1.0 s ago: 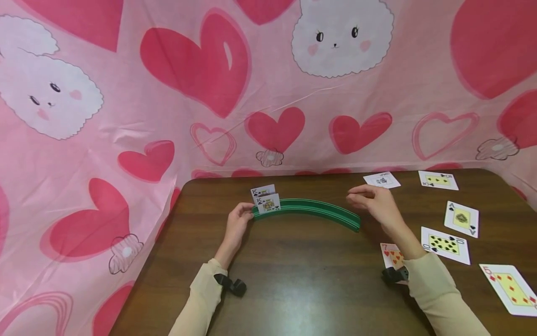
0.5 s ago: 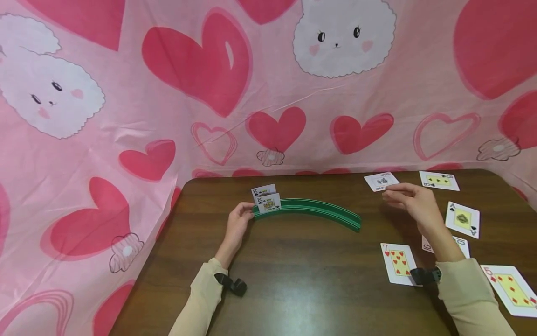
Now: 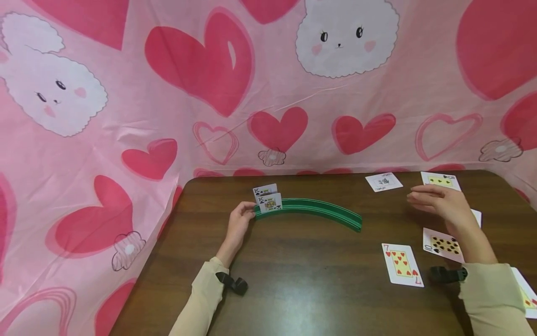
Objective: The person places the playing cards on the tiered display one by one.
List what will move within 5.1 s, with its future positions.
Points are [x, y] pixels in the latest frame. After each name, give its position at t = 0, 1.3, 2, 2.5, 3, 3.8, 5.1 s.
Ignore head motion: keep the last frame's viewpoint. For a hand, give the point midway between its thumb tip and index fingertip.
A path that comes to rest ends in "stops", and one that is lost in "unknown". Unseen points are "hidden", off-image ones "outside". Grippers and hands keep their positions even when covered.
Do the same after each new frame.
ten of spades playing card: [446, 246] [446, 246] [446, 246] [449, 249] [451, 235] [455, 209] [437, 195]
right hand: [416, 193] [446, 225] [437, 239] [441, 242] unknown

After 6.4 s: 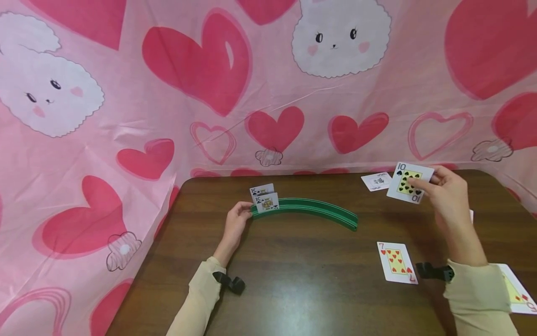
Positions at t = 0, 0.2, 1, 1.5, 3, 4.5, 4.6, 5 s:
ten of spades playing card: [410, 183] [404, 181] [375, 171] [338, 169] [296, 186] [291, 188] stops
right hand: [416, 173] [410, 170] [380, 162] [345, 159] [302, 180] [300, 184] stops

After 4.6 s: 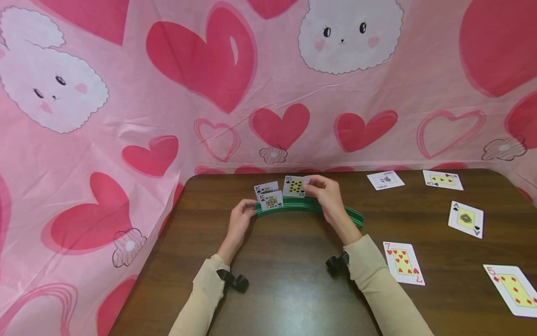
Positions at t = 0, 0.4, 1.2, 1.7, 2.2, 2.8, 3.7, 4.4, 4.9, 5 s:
right hand: [304, 182] [303, 183] [302, 185] [301, 185] [308, 182] [328, 176] [351, 175] [359, 180] [381, 181] [384, 181]

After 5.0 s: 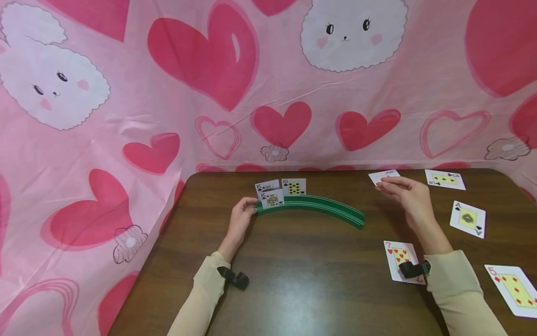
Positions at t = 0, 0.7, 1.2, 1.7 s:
right hand: [386, 180] [397, 178] [416, 184] [448, 188]

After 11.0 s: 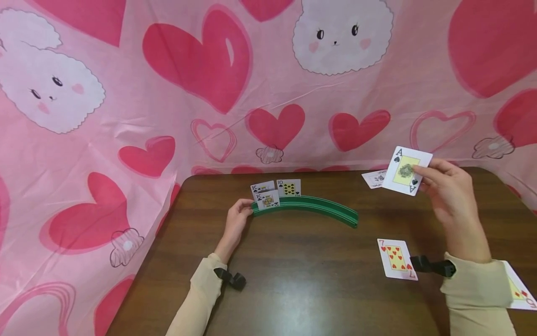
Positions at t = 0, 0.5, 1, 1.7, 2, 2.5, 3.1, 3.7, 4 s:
ace of spades playing card: hidden hidden [379, 160] [337, 172] [325, 177] [309, 187] [301, 192] [297, 195] [296, 196]

